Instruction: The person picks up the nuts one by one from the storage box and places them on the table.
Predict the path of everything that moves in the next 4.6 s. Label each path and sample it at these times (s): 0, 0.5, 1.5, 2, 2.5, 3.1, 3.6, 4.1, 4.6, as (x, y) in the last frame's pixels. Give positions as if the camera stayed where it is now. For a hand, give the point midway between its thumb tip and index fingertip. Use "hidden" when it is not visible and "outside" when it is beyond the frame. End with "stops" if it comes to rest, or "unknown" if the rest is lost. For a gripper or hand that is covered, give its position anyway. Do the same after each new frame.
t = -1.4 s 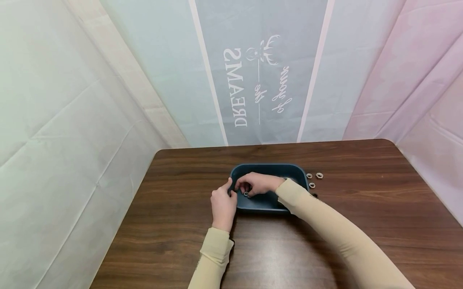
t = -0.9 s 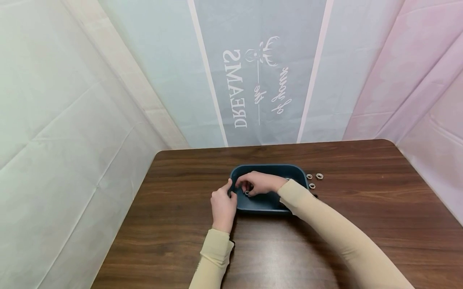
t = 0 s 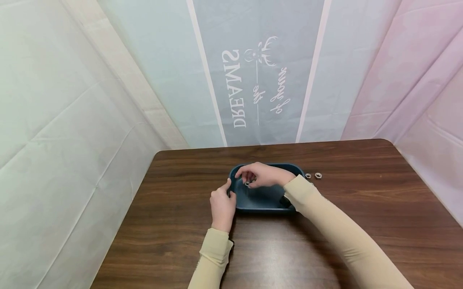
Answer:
large silver nut: (247, 184) (253, 177) (285, 167) (303, 166) (320, 169) (326, 174) (326, 180) (325, 184) (324, 186)
right hand: (246, 183) (252, 176) (284, 165) (302, 165) (320, 167) (328, 172) (327, 178) (325, 182) (325, 183)

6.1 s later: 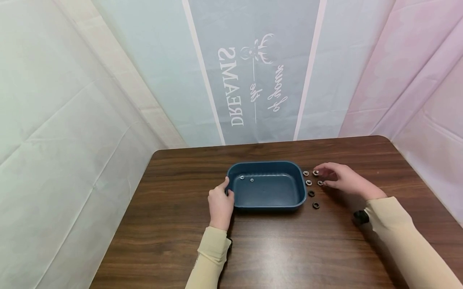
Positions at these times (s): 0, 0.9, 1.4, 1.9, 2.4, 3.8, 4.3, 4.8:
right hand: (325, 177) (303, 165) (290, 164) (275, 164) (262, 168) (248, 175) (247, 179) (246, 182)

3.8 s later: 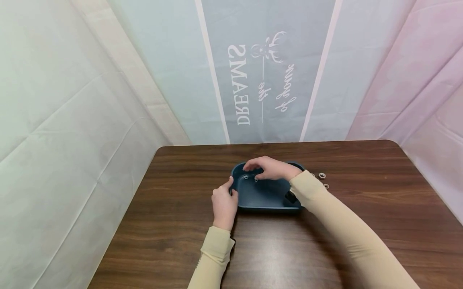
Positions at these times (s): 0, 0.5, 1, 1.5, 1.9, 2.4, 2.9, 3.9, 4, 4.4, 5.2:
small shiny silver nut: (246, 177) (246, 177) (248, 182) (250, 185) (251, 186) (252, 187) (253, 182) (259, 173) (260, 172) (266, 172) (282, 176)
right hand: (253, 175) (251, 179) (251, 182) (251, 184) (251, 185) (251, 186) (252, 181) (257, 172) (258, 171) (264, 171) (281, 173)

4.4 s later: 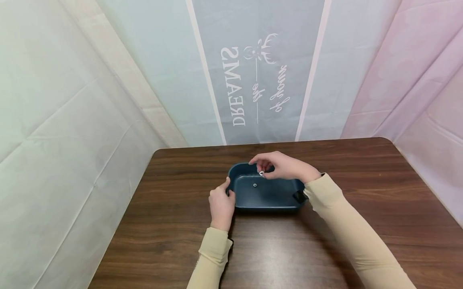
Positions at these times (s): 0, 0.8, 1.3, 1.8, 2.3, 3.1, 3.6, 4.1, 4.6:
small shiny silver nut: (261, 173) (278, 175) (289, 177) (301, 180) (311, 182) (326, 190) (327, 195) stops
right hand: (260, 171) (276, 173) (288, 174) (301, 179) (312, 178) (329, 187) (327, 191) stops

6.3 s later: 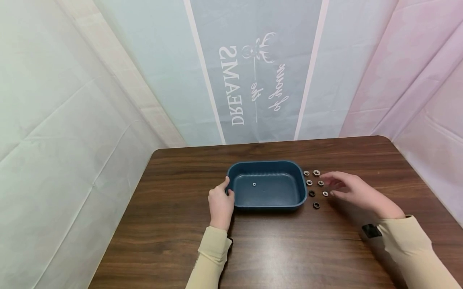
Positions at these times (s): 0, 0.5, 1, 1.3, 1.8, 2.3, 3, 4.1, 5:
right hand: (332, 187) (327, 181) (315, 175) (306, 172) (289, 167) (272, 165) (257, 167) (256, 177) (255, 184)

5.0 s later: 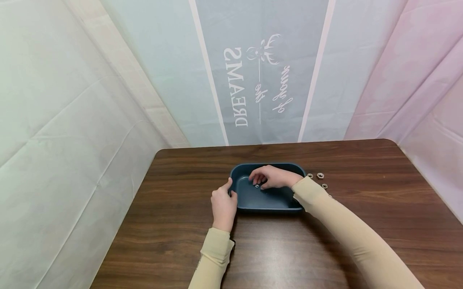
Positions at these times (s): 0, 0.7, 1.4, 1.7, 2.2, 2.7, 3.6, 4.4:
tiny silver nut: (257, 186) (260, 188) (261, 189) (260, 187) (259, 183) (260, 180) (262, 175) (265, 170)
right hand: (258, 185) (259, 187) (260, 187) (259, 185) (259, 182) (260, 179) (263, 175) (266, 169)

